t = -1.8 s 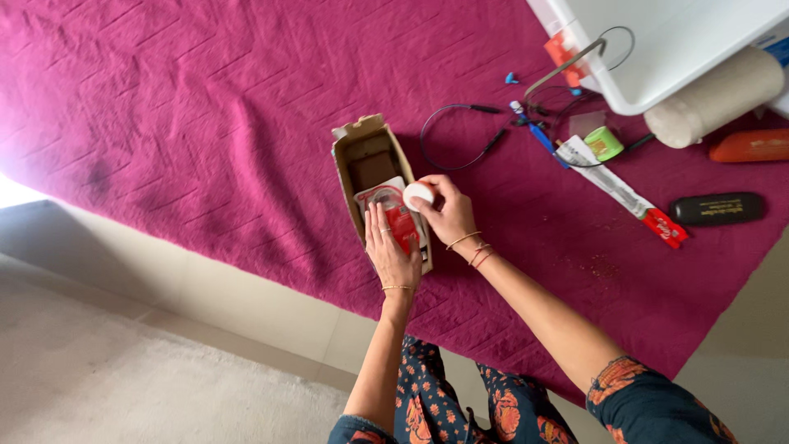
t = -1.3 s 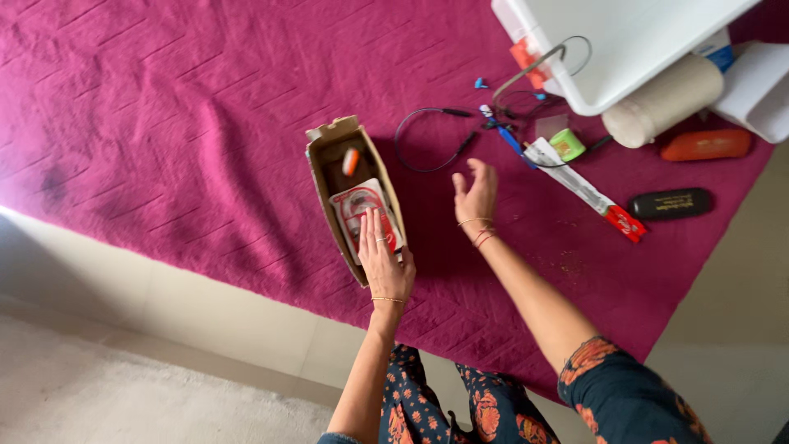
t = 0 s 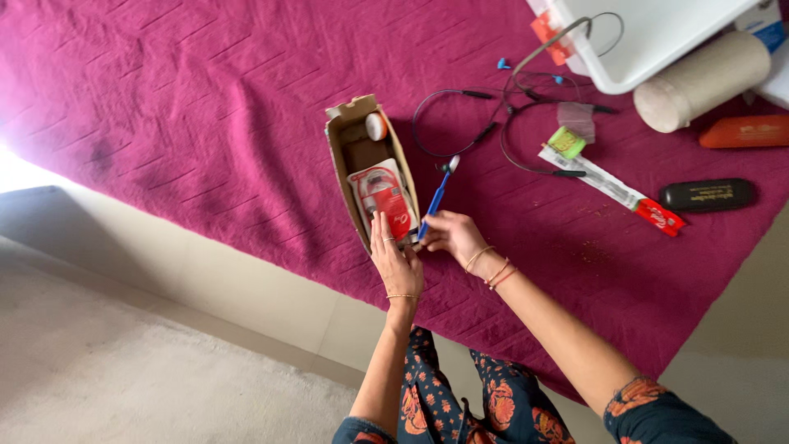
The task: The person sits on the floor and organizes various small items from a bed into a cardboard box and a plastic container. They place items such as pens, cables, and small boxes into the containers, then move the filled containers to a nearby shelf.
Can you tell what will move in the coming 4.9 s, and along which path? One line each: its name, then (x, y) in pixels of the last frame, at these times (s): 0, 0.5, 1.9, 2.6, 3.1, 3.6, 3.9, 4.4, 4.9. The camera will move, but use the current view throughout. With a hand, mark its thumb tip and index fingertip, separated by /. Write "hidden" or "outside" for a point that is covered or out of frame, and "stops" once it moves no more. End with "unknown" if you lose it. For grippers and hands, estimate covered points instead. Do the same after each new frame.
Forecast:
blue toothbrush: (438, 197) (432, 139) (400, 183) (353, 169) stops
clear flat plastic pouch: (576, 121) (576, 121) (576, 121) (576, 121) (576, 121) (531, 158) (405, 186) (390, 173) (390, 173)
long red and white toothbrush packet: (613, 189) (613, 189) (613, 189) (613, 189) (613, 189) (613, 189) (613, 189) (613, 189) (582, 200)
left hand: (407, 249)/(380, 213) (389, 237)/(365, 209) (378, 236)/(353, 214) (469, 226)/(453, 197) (556, 210)/(544, 175) (490, 214)/(468, 186) (418, 224)/(388, 203) (444, 241)/(417, 211) (529, 237)/(510, 202)
right hand: (432, 217)/(428, 225) (442, 188)/(439, 189) (404, 230)/(410, 224) (528, 201)/(534, 197) (555, 159)/(560, 139) (534, 181)/(532, 180) (419, 211)/(417, 205) (544, 187)/(571, 174) (590, 222)/(608, 206)

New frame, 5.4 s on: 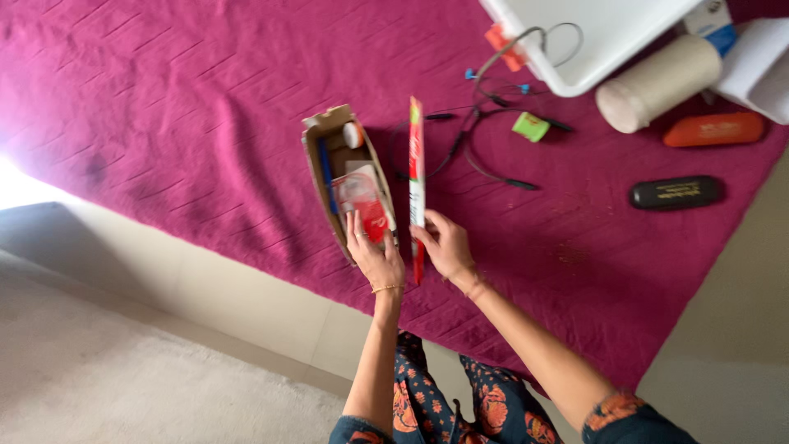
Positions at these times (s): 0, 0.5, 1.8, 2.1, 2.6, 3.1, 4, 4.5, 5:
teal cardboard shoe box: (350, 183) (359, 182) (582, 284) outside outside hidden hidden hidden hidden
small round white and orange jar: (353, 134) (353, 134) (683, 164) outside outside hidden hidden hidden hidden
blue toothbrush: (327, 173) (327, 173) hidden outside outside hidden hidden hidden hidden
long red and white toothbrush packet: (417, 191) (358, 197) (586, 334) outside outside hidden hidden hidden hidden
left hand: (386, 231)/(355, 210) (349, 218)/(321, 208) (529, 380)/(512, 257) outside outside unknown
right hand: (413, 228)/(417, 216) (363, 219)/(372, 205) (585, 370)/(582, 319) outside outside unknown

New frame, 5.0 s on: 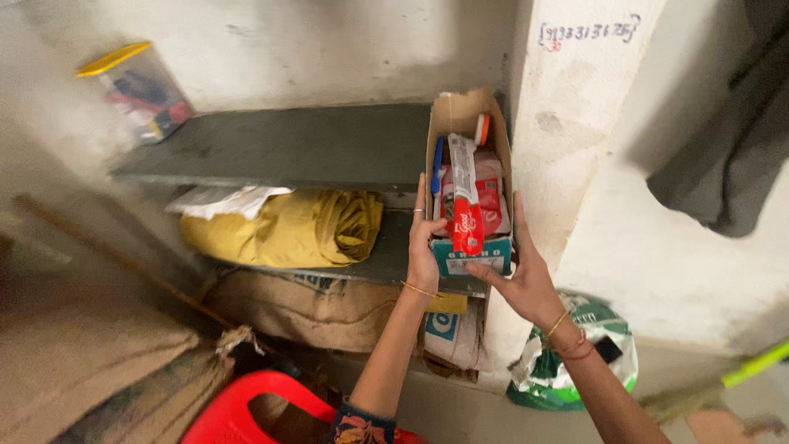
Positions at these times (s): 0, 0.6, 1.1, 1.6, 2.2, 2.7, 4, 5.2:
teal cardboard shoe box: (470, 187) (463, 146) (466, 124) (464, 119) hidden hidden hidden hidden
small round white and orange jar: (482, 130) (478, 105) (477, 87) hidden hidden hidden hidden hidden
blue toothbrush: (438, 166) (437, 131) hidden hidden hidden hidden hidden hidden
long red and white toothbrush packet: (465, 195) (464, 145) (469, 121) (469, 115) hidden hidden hidden hidden
left hand: (439, 220)/(425, 176) (458, 196)/(427, 152) (457, 167)/(439, 141) (448, 174)/(425, 140) outside outside outside outside
right hand: (466, 267)/(518, 190) (461, 207)/(508, 171) (486, 175)/(503, 161) (480, 194)/(489, 181) outside outside outside outside

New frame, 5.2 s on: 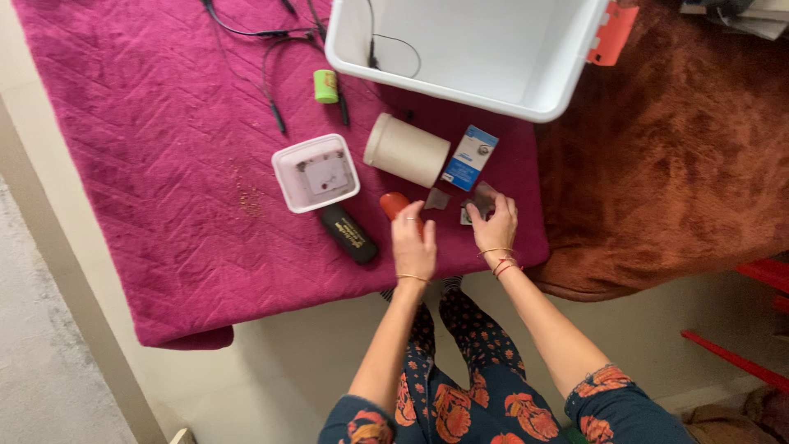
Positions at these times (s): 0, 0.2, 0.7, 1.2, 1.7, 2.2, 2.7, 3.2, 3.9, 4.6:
small clear bag of bits: (482, 199) (482, 200) (439, 209) (328, 172) stops
tiny green and white box: (467, 216) (467, 216) (467, 216) (467, 216) (472, 220) (451, 216) (304, 186) stops
tiny translucent sachet: (436, 199) (436, 199) (436, 199) (436, 199) (436, 199) (436, 199) (436, 199) (436, 199) (406, 205) (321, 158)
left hand: (429, 223)/(419, 203) (459, 226)/(448, 207) (411, 225)/(401, 211) (320, 219)/(302, 200) (436, 241)/(422, 211) (428, 236)/(408, 210) (328, 218)/(292, 198) (410, 235)/(391, 205) (385, 237)/(360, 210) (382, 223)/(361, 193)
right hand: (470, 206)/(486, 194) (481, 208)/(499, 195) (454, 204)/(457, 203) (353, 177)/(361, 165) (469, 229)/(475, 210) (452, 226)/(459, 208) (324, 204)/(318, 170) (444, 212)/(458, 201) (408, 212)/(419, 205) (443, 174)/(471, 169)

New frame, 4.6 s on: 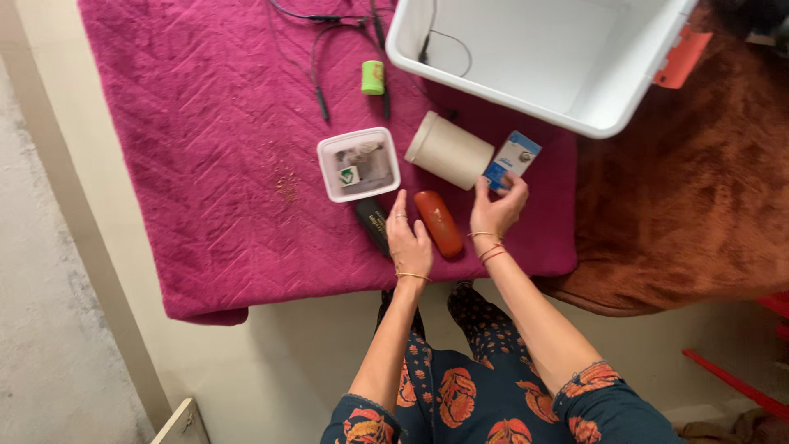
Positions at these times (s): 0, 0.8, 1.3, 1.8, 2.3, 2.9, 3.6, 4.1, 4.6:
small square white plastic container: (359, 164) (359, 164) (359, 164) (365, 158) (360, 187) outside outside hidden outside
small blue and white carton: (512, 162) (514, 157) (354, 171) (360, 168) (359, 193) outside outside hidden outside
left hand: (417, 221)/(400, 189) (422, 222)/(403, 196) (342, 201)/(318, 184) (346, 189)/(328, 172) (335, 213)/(330, 187) (713, 384)/(724, 349) outside outside outside
right hand: (481, 178)/(509, 175) (510, 177)/(530, 173) (374, 163)/(372, 144) (389, 156)/(382, 148) (392, 219)/(412, 160) outside outside outside outside

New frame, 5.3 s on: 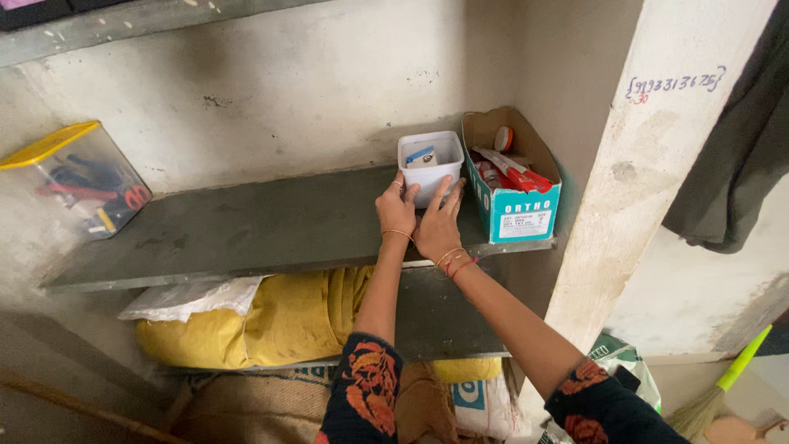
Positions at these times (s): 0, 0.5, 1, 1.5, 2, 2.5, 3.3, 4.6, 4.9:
left hand: (417, 185)/(402, 166) (410, 173)/(400, 156) (416, 205)/(390, 174) (641, 381)/(636, 332) outside unknown
right hand: (413, 218)/(454, 178) (407, 208)/(448, 161) (414, 240)/(420, 197) (619, 405)/(635, 355) outside unknown

